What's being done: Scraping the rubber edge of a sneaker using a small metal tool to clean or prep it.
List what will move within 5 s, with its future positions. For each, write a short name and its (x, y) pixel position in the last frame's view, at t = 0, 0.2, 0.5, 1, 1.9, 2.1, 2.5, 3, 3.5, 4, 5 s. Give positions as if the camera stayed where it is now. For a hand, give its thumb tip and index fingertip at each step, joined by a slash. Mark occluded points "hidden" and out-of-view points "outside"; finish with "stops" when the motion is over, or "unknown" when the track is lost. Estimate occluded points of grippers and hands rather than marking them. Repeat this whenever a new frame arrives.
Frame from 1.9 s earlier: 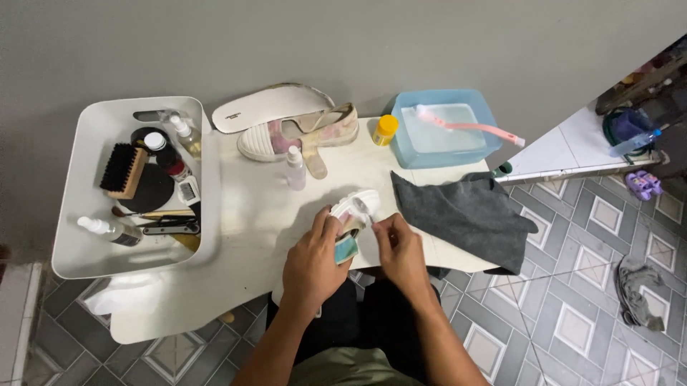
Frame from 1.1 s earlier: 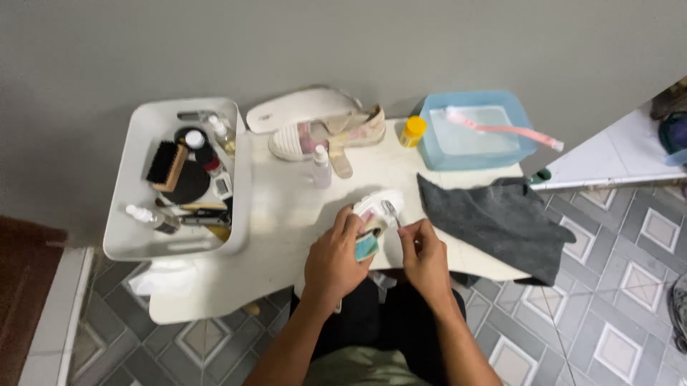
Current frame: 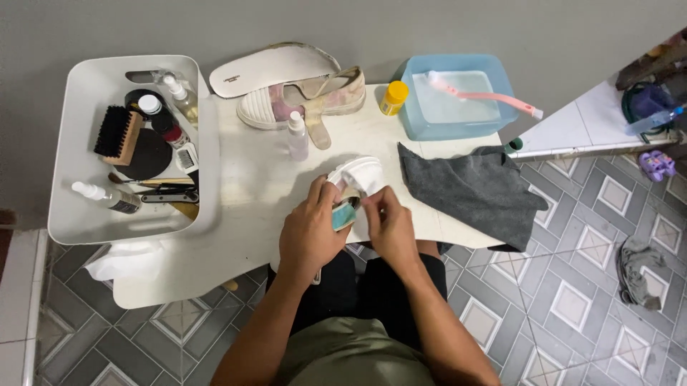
small white toothbrush: (363, 195) (371, 192) (365, 195) (371, 197) (390, 189) (364, 197) (387, 179) (389, 182) (388, 183) (374, 194) (372, 199)
right hand: (367, 198)/(373, 203) (372, 194)/(378, 201) (373, 197)/(378, 202) (376, 195)/(381, 203) (387, 193)/(392, 202) (375, 196)/(381, 204) (383, 189)/(387, 199) (388, 191)/(393, 201) (389, 193)/(394, 202) (383, 197)/(385, 203) (385, 194)/(387, 201)

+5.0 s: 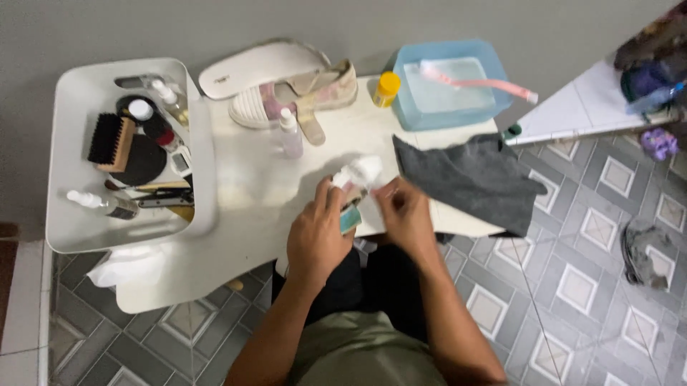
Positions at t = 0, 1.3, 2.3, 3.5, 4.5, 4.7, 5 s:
pastel sneaker with teal strap: (346, 214) (341, 209) (338, 202) (324, 222) (314, 230) stops
small white toothbrush: (369, 191) (387, 183) (378, 180) (405, 204) (403, 157) (385, 144) (364, 131)
right hand: (382, 185)/(384, 192) (386, 185)/(388, 192) (380, 183)/(384, 189) (409, 217)/(411, 213) (412, 176)/(406, 159) (397, 158)/(389, 138) (411, 162)/(423, 144)

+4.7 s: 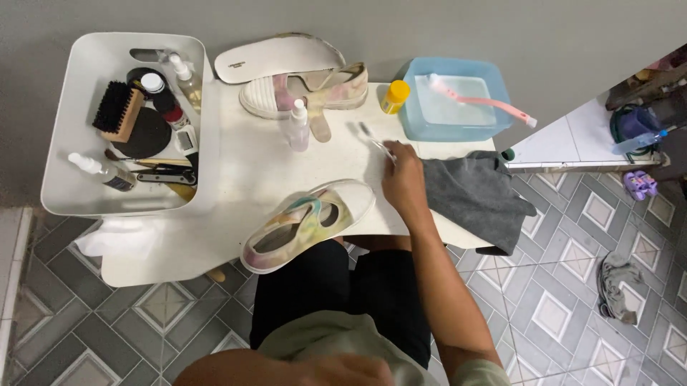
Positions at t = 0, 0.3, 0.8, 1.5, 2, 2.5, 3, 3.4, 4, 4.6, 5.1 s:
pastel sneaker with teal strap: (306, 223) (306, 223) (317, 209) (315, 202) (315, 203) (315, 204) (314, 206) (317, 208) stops
small white toothbrush: (382, 148) (363, 132) stops
dark gray cloth: (472, 195) (471, 194) (430, 195) (411, 180) (426, 191) (417, 184) (422, 184) (427, 192) (430, 188) (429, 204) (432, 207)
right hand: (393, 161)/(387, 141) (405, 167)/(419, 151) (374, 197)/(375, 192) (326, 177)/(324, 174) (380, 210)/(377, 212) (325, 184)/(323, 172) (360, 184)/(359, 174) (365, 199)/(369, 194) (370, 181)/(366, 187) (371, 213)/(372, 219) (382, 201)/(381, 203)

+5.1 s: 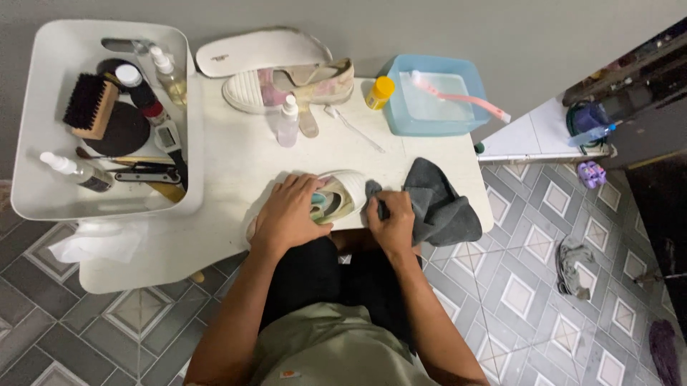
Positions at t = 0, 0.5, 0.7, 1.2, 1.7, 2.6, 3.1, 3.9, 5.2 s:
small white toothbrush: (355, 129) (355, 129) (355, 129) (355, 129) (355, 129) (422, 109) (422, 100) (411, 162) (385, 210)
dark gray cloth: (435, 206) (433, 206) (432, 209) (426, 206) (428, 193) (435, 193) stops
left hand: (337, 227)/(319, 188) (332, 226)/(319, 188) (332, 226)/(319, 188) (330, 227)/(319, 187) (322, 226)/(328, 188) (335, 223)/(331, 182) (337, 224)/(331, 184) (341, 223)/(337, 179) (439, 269)/(440, 229)
right hand: (376, 198)/(376, 200) (371, 203)/(373, 203) (363, 199)/(364, 198) (349, 161)/(348, 159) (446, 156)/(449, 148) (430, 124)/(426, 115) (433, 109)/(427, 102) (418, 179)/(413, 164) (388, 234)/(382, 216)

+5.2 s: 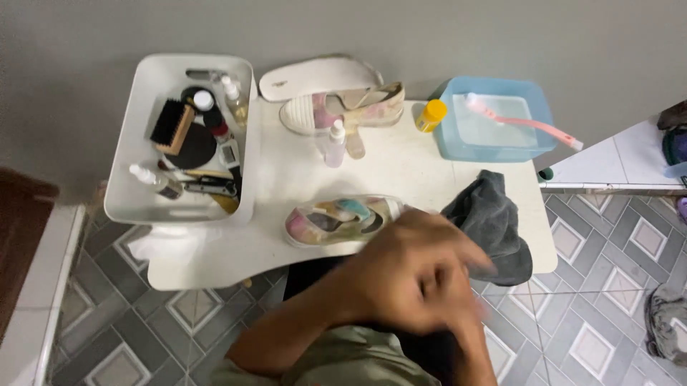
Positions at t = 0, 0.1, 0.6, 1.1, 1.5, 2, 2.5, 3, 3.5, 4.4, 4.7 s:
pastel sneaker with teal strap: (343, 220) (351, 223) (357, 221) (357, 220) (357, 219) (356, 220) (356, 221) (357, 221) (357, 219) (356, 215) (357, 211)
small white toothbrush: (427, 236) (425, 239) (416, 246) (402, 215) (398, 244) (420, 247) (402, 223) (403, 246) (412, 227) (402, 209) (407, 216)
left hand: (473, 309)/(477, 264) (426, 232)/(425, 209) (387, 207)/(382, 199) (384, 208)/(382, 197) (382, 205)/(378, 200) (382, 203)/(379, 200) (381, 205)/(381, 200) (380, 205)/(380, 200) (375, 219)/(381, 200) (370, 200)/(376, 196) (370, 196)/(377, 191)
right hand: (429, 261)/(423, 242) (430, 260)/(425, 239) (421, 269)/(417, 250) (409, 248)/(403, 219) (411, 281)/(403, 245) (426, 274)/(423, 248) (409, 250)/(403, 227) (417, 278)/(409, 251) (417, 259)/(415, 231) (413, 239)/(404, 214) (416, 251)/(409, 223)

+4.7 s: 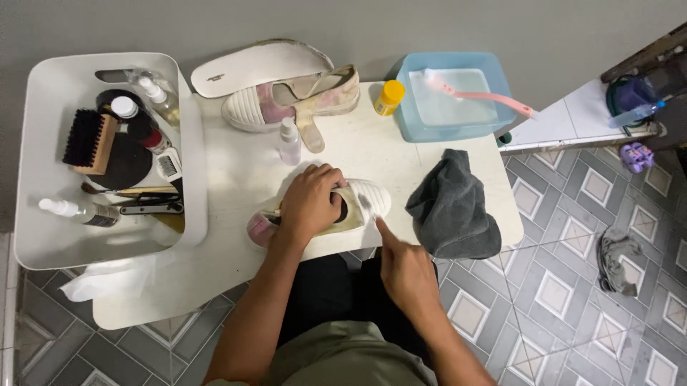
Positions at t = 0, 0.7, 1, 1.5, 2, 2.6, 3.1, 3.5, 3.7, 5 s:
small white toothbrush: (375, 216) (371, 192) (381, 233) (383, 222) (368, 193) (370, 186) (379, 212) (389, 213) (389, 232) (390, 230)
right hand: (388, 250)/(378, 221) (381, 222)/(371, 196) (394, 265)/(384, 236) (395, 250)/(386, 223) (383, 221)/(371, 201) (384, 216)/(374, 194) (391, 242)/(382, 217) (399, 242)/(392, 218) (398, 259)/(391, 235) (399, 255)/(392, 233)

